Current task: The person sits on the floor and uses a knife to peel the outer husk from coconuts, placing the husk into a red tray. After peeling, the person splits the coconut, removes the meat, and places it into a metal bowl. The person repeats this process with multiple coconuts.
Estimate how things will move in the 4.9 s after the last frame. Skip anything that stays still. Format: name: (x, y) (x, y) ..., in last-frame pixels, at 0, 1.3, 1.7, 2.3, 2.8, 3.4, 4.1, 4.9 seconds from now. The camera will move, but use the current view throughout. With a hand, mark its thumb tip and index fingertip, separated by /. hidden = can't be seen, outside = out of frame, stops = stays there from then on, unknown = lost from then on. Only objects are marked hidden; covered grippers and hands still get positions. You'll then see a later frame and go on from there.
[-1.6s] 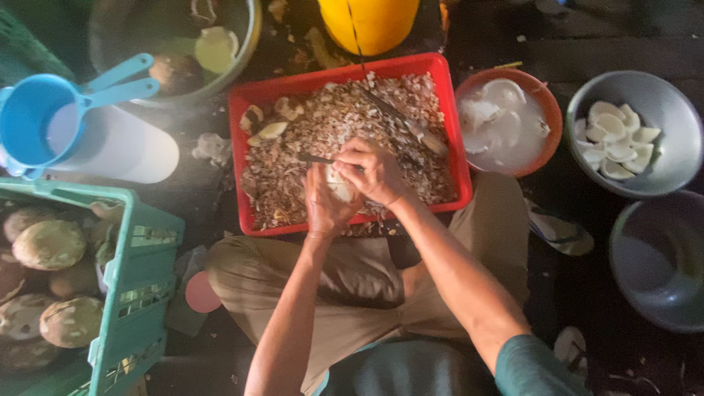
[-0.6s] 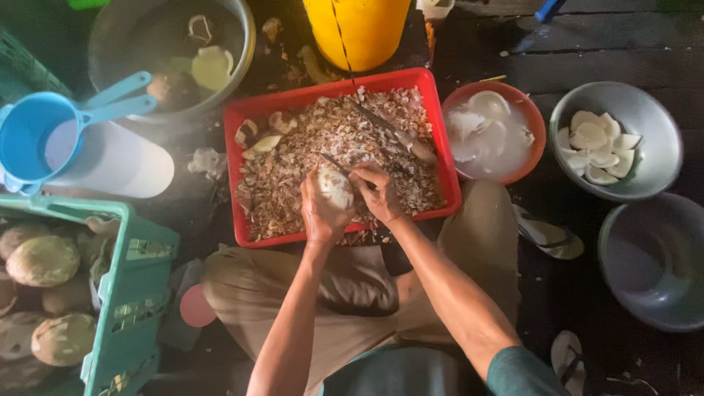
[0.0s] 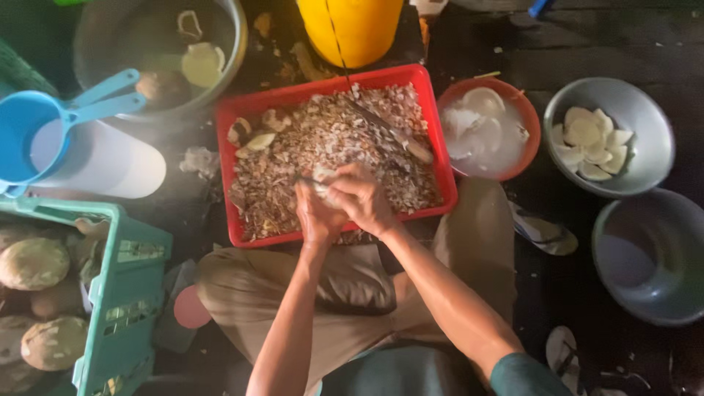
small dark-handled paring knife: (329, 188) (319, 187) (349, 168) (310, 193) (320, 189) (310, 173) (331, 170) (341, 166)
left hand: (349, 193)/(315, 166) (345, 190)/(318, 169) (355, 206)/(304, 167) (350, 196)/(335, 178) (359, 196)/(347, 182) (345, 193)/(329, 170) stops
right hand: (336, 184)/(332, 176) (326, 193)/(324, 186) (355, 170)/(353, 169) (317, 189)/(317, 183) (333, 191)/(330, 184) (322, 183)/(322, 182) (340, 177)/(338, 174) (342, 171)/(341, 172)

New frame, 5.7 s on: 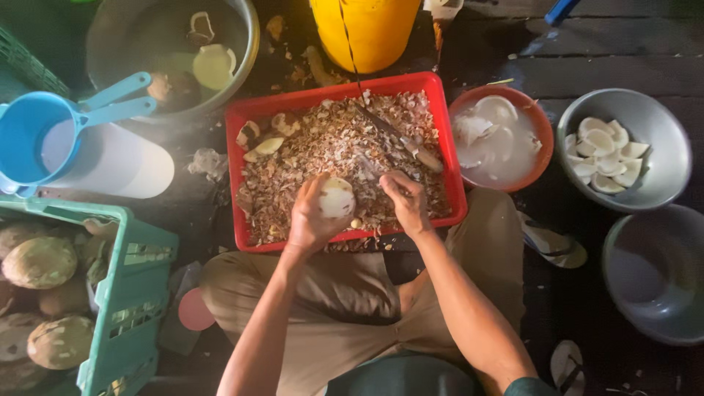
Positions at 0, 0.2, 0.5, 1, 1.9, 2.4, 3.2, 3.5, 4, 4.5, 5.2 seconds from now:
small dark-handled paring knife: (384, 177) (382, 173) (351, 189) (341, 182) (340, 176) (388, 172) (349, 185) (328, 189) (335, 177) (342, 180) (378, 172)
left hand: (352, 214)/(328, 171) (348, 217)/(319, 171) (350, 213)/(317, 175) (347, 205)/(327, 185) (349, 208)/(325, 182) (356, 214)/(318, 173) (354, 203)/(315, 176) (352, 199)/(325, 186) (349, 208)/(313, 175) (351, 210)/(324, 177) (352, 218)/(312, 166)
right hand: (385, 179)/(381, 180) (387, 176)/(382, 179) (350, 192)/(349, 188) (336, 185)/(334, 182) (346, 179)/(343, 176) (393, 171)/(388, 172) (341, 188)/(341, 189) (340, 198)/(339, 191) (334, 180)/(329, 177) (335, 178)/(332, 175) (376, 177)/(374, 173)

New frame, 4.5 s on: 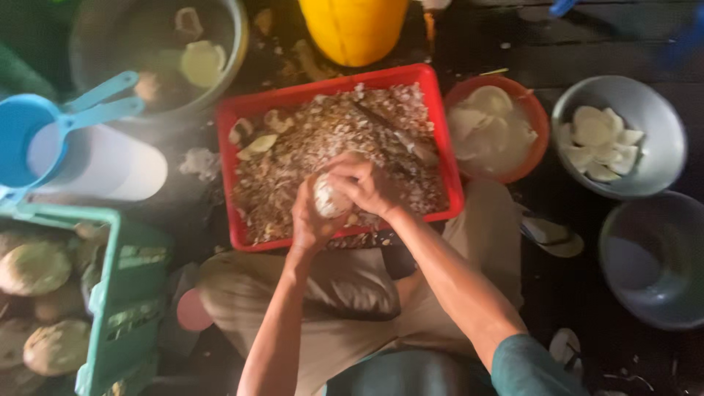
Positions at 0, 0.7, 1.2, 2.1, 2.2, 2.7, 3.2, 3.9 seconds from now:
small dark-handled paring knife: (339, 174) (377, 165) (346, 174) (337, 177) (344, 178) (357, 172) stops
long wooden-handled knife: (396, 132) (396, 132) (396, 132) (396, 132) (396, 132) (384, 127) (365, 158) (348, 178)
left hand: (349, 204)/(320, 172) (350, 213)/(307, 161) (351, 205)/(321, 166) (348, 208)/(326, 176) (342, 196)/(312, 173) (349, 205)/(316, 177) stops
right hand: (331, 172)/(328, 169) (373, 169)/(371, 165) (335, 176)/(332, 181) (337, 177)/(334, 175) (347, 178)/(345, 175) (399, 147)/(402, 124) (391, 172)/(391, 156) (370, 182)/(377, 176)

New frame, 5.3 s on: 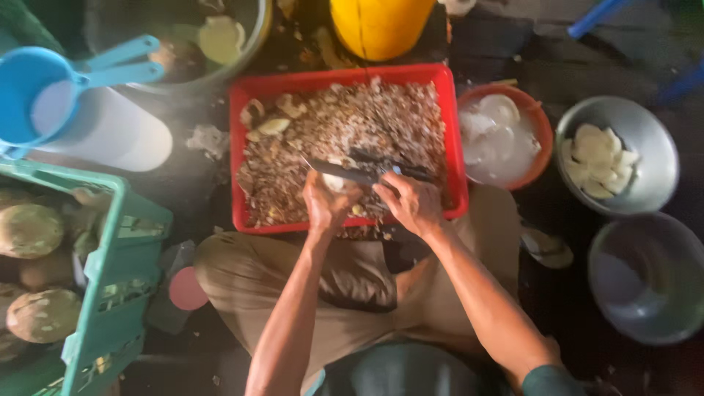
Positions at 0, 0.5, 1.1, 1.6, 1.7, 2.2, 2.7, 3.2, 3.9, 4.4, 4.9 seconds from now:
small dark-handled paring knife: (391, 164) (391, 164) (391, 164) (391, 164) (391, 164) (391, 164) (391, 164) (383, 159) (395, 153) (353, 162) (349, 158)
long wooden-handled knife: (366, 178) (367, 177) (368, 183) (359, 155) (351, 155) (401, 134) stops
left hand: (359, 184)/(341, 167) (360, 191)/(334, 166) (363, 189)/(331, 161) (365, 191)/(333, 161) (367, 191)/(337, 167) (368, 202)/(332, 162) (357, 198)/(330, 151) (366, 195)/(324, 162) (364, 195)/(327, 157) (367, 194)/(330, 158) (364, 189)/(328, 158)
right hand: (377, 190)/(385, 184) (387, 183)/(394, 179) (385, 183)/(394, 184) (368, 170)/(377, 170) (361, 161)/(368, 167) (409, 141)/(420, 121) (350, 210)/(362, 151) (393, 176)/(396, 152) (405, 155)/(398, 153) (364, 171)/(360, 165) (351, 168)/(347, 166)

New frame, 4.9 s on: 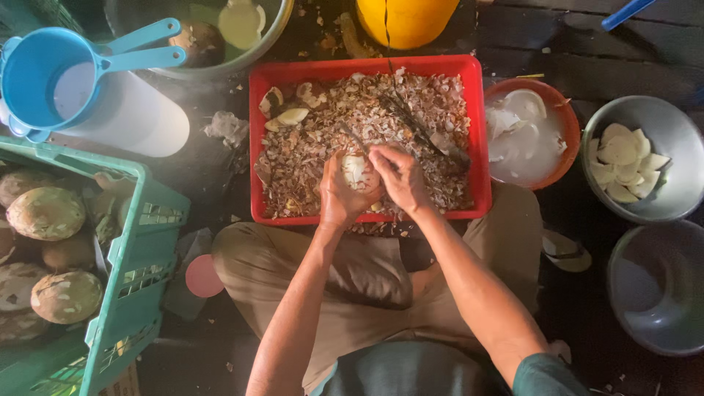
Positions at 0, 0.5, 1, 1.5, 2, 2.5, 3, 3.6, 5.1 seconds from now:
small dark-handled paring knife: (368, 152) (341, 154) (359, 158) (372, 151) (365, 150) (367, 149) (381, 150) (365, 156) (370, 151)
left hand: (379, 183)/(344, 150) (373, 183)/(345, 152) (371, 183)/(345, 155) (376, 179)/(341, 150) (372, 177)/(344, 152) (374, 184)/(343, 150) (378, 190)/(332, 145) (382, 178)/(354, 162) (382, 180)/(358, 159)
right hand: (367, 161)/(363, 160) (352, 160)/(351, 160) (360, 170)/(359, 164) (359, 157)/(358, 152) (358, 165)/(355, 163) (363, 156)/(357, 150) (377, 159)/(375, 157) (360, 162)/(361, 157) (370, 158)/(364, 155)

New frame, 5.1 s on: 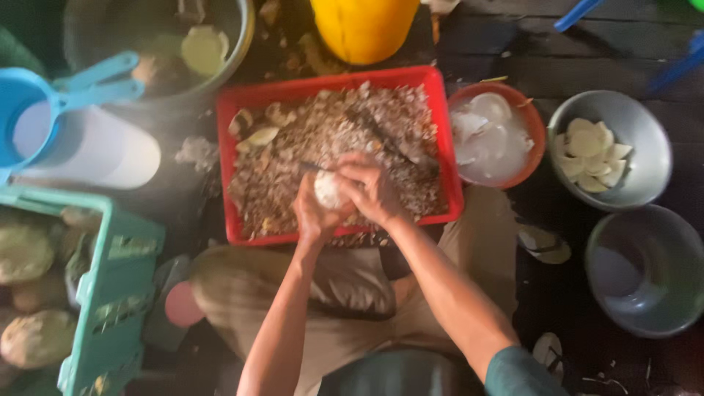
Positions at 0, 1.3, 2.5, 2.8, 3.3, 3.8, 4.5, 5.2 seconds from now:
partly peeled white coconut: (331, 189) (331, 194) (337, 190) (331, 191) (332, 192) (330, 204) (334, 200) (322, 203)
small dark-handled paring knife: (332, 172) (326, 180) (346, 175) (327, 181) (336, 177) (320, 195) (354, 183) (395, 159)
left hand: (354, 196)/(330, 177) (356, 196)/(329, 180) (354, 198)/(327, 176) (353, 200)/(335, 180) (358, 198)/(330, 185) (351, 211)/(325, 177) (354, 210)/(320, 176) (296, 197)/(316, 179)
right hand: (340, 175)/(335, 172) (342, 180)/(336, 173) (336, 184)/(335, 184) (327, 196)/(326, 190) (336, 191)/(332, 190) (334, 194)/(332, 189) (361, 186)/(359, 180) (403, 164)/(402, 153)

